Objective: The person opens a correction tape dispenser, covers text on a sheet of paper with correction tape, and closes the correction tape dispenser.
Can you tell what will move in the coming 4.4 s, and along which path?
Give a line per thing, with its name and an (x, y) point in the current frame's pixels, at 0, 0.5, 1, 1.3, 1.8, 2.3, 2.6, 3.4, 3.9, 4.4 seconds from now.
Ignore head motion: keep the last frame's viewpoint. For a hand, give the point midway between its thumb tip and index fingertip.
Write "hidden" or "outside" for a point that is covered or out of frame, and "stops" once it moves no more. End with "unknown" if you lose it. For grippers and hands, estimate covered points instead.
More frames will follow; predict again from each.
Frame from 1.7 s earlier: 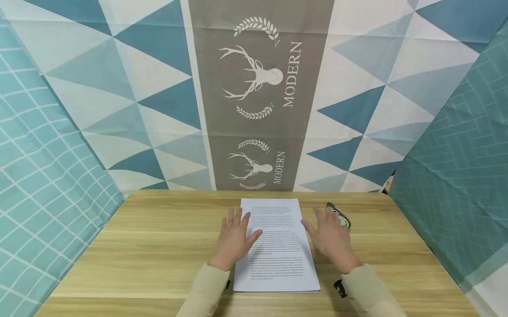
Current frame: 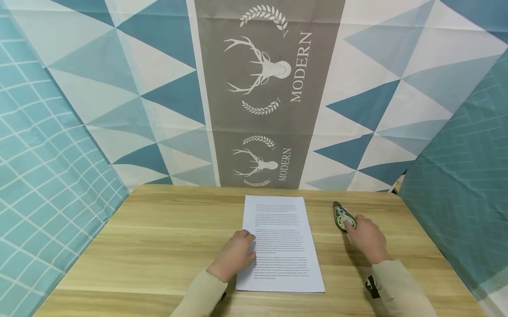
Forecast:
green and black correction tape dispenser: (344, 218) (343, 218) (343, 218) (344, 218) (343, 218) (341, 217) (341, 217) (344, 215) (335, 218) (324, 222)
small dark correction tape cap: (337, 204) (335, 204) (336, 205) (336, 205) (336, 204) (334, 204) (332, 204) (327, 203) (315, 209) (304, 214)
right hand: (349, 224) (351, 223) (353, 221) (353, 221) (350, 229) (347, 229) (346, 219) (346, 210) (336, 212) (322, 215)

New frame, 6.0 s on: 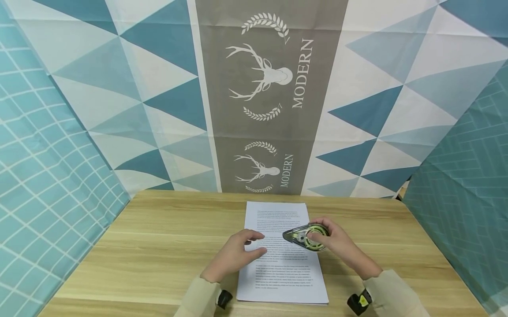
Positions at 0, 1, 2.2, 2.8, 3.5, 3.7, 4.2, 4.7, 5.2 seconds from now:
green and black correction tape dispenser: (308, 237) (299, 243) (291, 244) (293, 245) (295, 242) (296, 242) (295, 243) (299, 239) (299, 240)
small dark correction tape cap: (287, 235) (278, 245) (268, 244) (268, 244) (269, 242) (269, 241) (269, 243) (262, 240) (261, 240)
left hand: (261, 247) (268, 248) (271, 250) (270, 250) (270, 245) (269, 246) (269, 247) (261, 245) (260, 245)
right hand: (305, 231) (297, 238) (288, 240) (289, 243) (291, 239) (292, 240) (292, 240) (296, 236) (296, 236)

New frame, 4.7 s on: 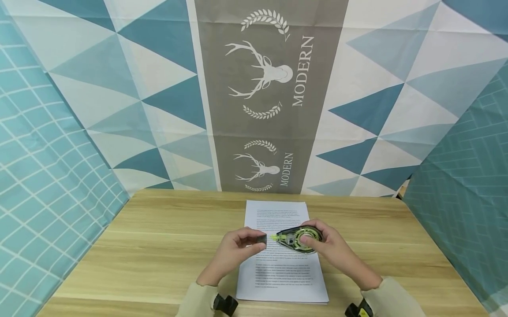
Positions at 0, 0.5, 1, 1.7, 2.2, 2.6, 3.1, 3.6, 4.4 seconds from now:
green and black correction tape dispenser: (299, 239) (299, 239) (303, 239) (306, 240) (306, 239) (308, 239) (310, 240) stops
small dark correction tape cap: (262, 240) (261, 239) (259, 238) (236, 232) (212, 227) (197, 226) (186, 225) (185, 230) (183, 234)
left hand: (261, 244) (260, 244) (257, 243) (233, 237) (208, 230) (191, 227) (178, 229) (177, 234) (174, 237)
right hand: (296, 236) (296, 236) (299, 235) (302, 237) (304, 234) (305, 234) (306, 234) stops

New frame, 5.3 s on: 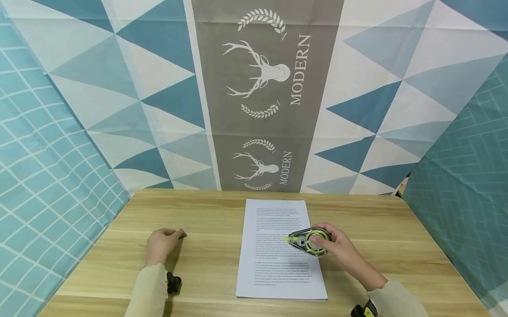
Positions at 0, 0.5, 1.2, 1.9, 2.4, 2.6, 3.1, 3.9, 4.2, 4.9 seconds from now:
left hand: (172, 235) (185, 221) (211, 222) (222, 226) (228, 231) (230, 232) (239, 242) (252, 262) (255, 269) (257, 278)

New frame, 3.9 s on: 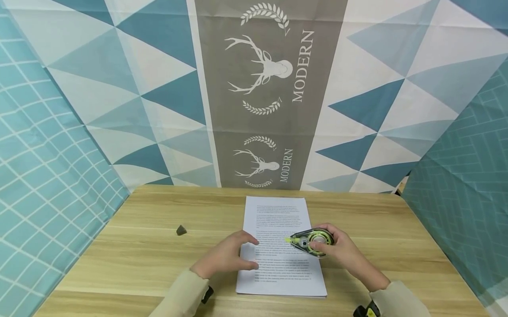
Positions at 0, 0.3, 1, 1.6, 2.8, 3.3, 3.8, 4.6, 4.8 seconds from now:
green and black correction tape dispenser: (312, 242) (312, 242) (314, 243) (314, 245) (301, 261) (299, 262) (294, 263) (290, 263) (290, 264)
left hand: (253, 259) (256, 266) (257, 275) stops
right hand: (308, 238) (308, 239) (310, 240) (310, 242) (295, 261) (292, 266) (288, 267) (284, 266) (284, 266)

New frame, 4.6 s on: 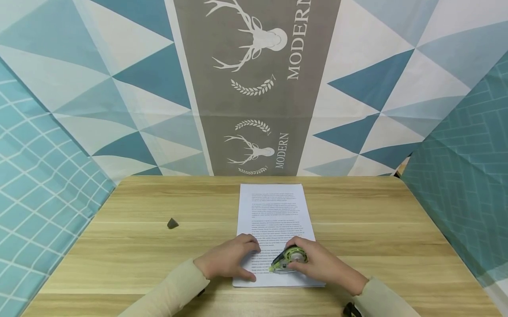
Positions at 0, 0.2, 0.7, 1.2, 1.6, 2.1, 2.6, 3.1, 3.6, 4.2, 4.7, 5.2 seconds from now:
green and black correction tape dispenser: (288, 258) (288, 258) (285, 258) (278, 257) (271, 257) (269, 258) (268, 259) (267, 259) (266, 259) (271, 258) (281, 255) (294, 255)
right hand: (281, 261) (281, 261) (278, 261) (272, 260) (266, 259) (263, 260) (261, 261) (261, 260) (262, 259) (268, 259) (277, 258) (289, 260)

